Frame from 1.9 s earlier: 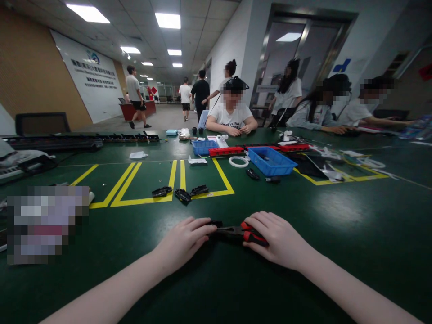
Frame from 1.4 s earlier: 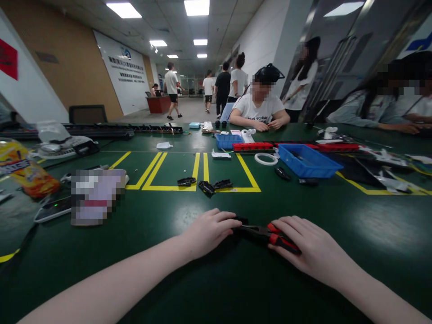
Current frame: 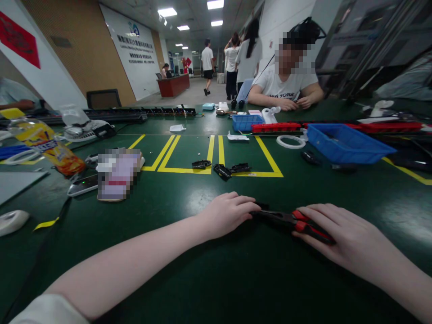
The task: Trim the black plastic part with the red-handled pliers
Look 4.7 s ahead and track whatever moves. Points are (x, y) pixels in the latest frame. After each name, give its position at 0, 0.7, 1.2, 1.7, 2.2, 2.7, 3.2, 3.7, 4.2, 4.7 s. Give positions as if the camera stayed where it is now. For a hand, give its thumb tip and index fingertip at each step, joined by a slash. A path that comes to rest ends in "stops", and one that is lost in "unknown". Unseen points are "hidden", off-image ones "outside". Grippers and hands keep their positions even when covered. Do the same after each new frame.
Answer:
left hand: (249, 215)/(259, 209) (250, 216)/(258, 209) (249, 217)/(256, 212) (249, 217)/(257, 213) (249, 217)/(256, 215) (249, 217)/(258, 215) (250, 218)/(258, 216) (252, 222)/(259, 219) (253, 221)/(257, 219) (252, 221)/(255, 221)

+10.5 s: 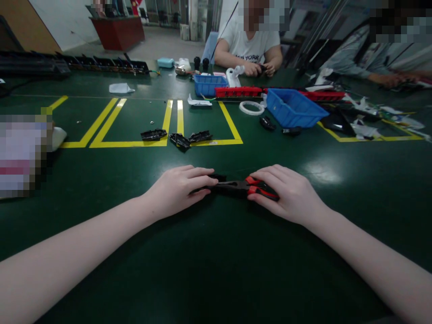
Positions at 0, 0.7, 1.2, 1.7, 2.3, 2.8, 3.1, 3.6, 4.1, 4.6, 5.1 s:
left hand: (207, 190)/(216, 183) (205, 190)/(224, 183) (206, 188)/(224, 183) (207, 189)/(225, 182) (209, 186)/(218, 177) (208, 187)/(217, 179) (208, 187)/(219, 177) (208, 186)/(217, 179) (206, 187)/(217, 182) stops
right hand: (249, 194)/(250, 179) (252, 192)/(252, 179) (254, 191)/(253, 179) (255, 190)/(253, 176) (252, 189)/(251, 174) (254, 189)/(253, 173) (253, 189)/(253, 174) (257, 187)/(256, 172) (257, 189)/(257, 172) (255, 191)/(255, 174) (257, 190)/(256, 175)

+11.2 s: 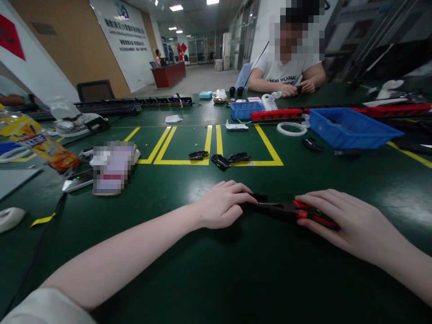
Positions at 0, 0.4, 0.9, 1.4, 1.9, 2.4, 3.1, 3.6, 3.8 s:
left hand: (241, 204)/(256, 204) (245, 205)/(256, 204) (247, 210)/(255, 204) (247, 210)/(256, 205) (247, 210)/(256, 206) (248, 210)/(256, 205) (248, 210)/(258, 205) (249, 211)/(260, 191) (249, 209)/(254, 194)

